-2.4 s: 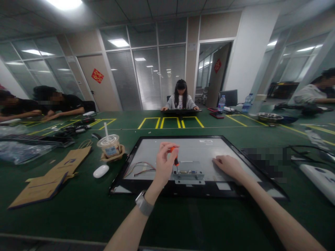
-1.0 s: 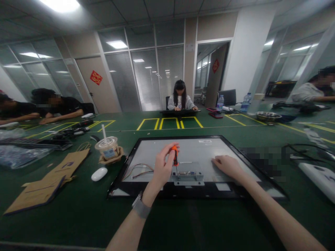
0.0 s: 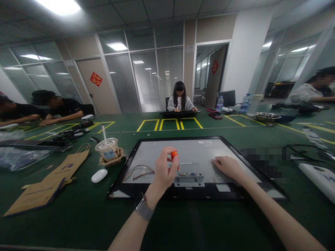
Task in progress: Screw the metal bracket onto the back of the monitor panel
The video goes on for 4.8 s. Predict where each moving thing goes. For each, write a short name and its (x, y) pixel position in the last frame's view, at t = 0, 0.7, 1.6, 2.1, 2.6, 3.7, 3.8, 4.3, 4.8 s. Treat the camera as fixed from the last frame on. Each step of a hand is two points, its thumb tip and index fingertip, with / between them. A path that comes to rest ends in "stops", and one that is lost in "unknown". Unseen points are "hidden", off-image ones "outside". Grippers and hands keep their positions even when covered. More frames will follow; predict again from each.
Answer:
left hand: (175, 157)/(176, 152) (176, 153)/(177, 147) (173, 149)/(174, 149) (174, 149)/(176, 151) (175, 150)/(176, 151) (173, 149)/(176, 151) (170, 148)/(174, 148) (173, 149)/(175, 150) (174, 150)/(176, 151)

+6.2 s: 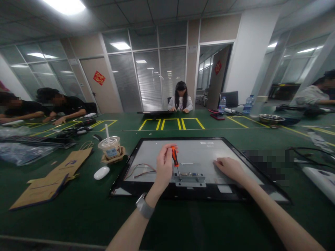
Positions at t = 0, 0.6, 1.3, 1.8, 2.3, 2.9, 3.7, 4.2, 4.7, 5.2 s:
left hand: (171, 148)/(175, 146) (174, 150)/(180, 147) (177, 153)/(182, 149) (176, 151)/(179, 146) (175, 151)/(177, 144) (177, 152)/(177, 147) (173, 151)/(180, 146) (175, 152)/(179, 149) (178, 152)/(178, 152) (175, 152)/(181, 146)

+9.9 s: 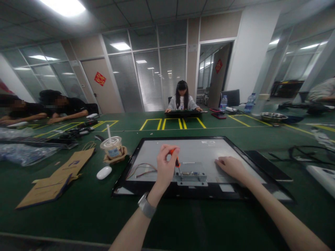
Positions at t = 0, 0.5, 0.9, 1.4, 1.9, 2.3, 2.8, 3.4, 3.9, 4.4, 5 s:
left hand: (176, 149)/(179, 150) (179, 151)/(181, 148) (175, 150)/(180, 145) (177, 151)/(181, 146) (178, 154)/(184, 146) (183, 154)/(183, 150) (179, 151)/(182, 148) (174, 149)/(180, 146) (174, 148)/(180, 144) (179, 151)/(182, 147) (178, 151)/(182, 147)

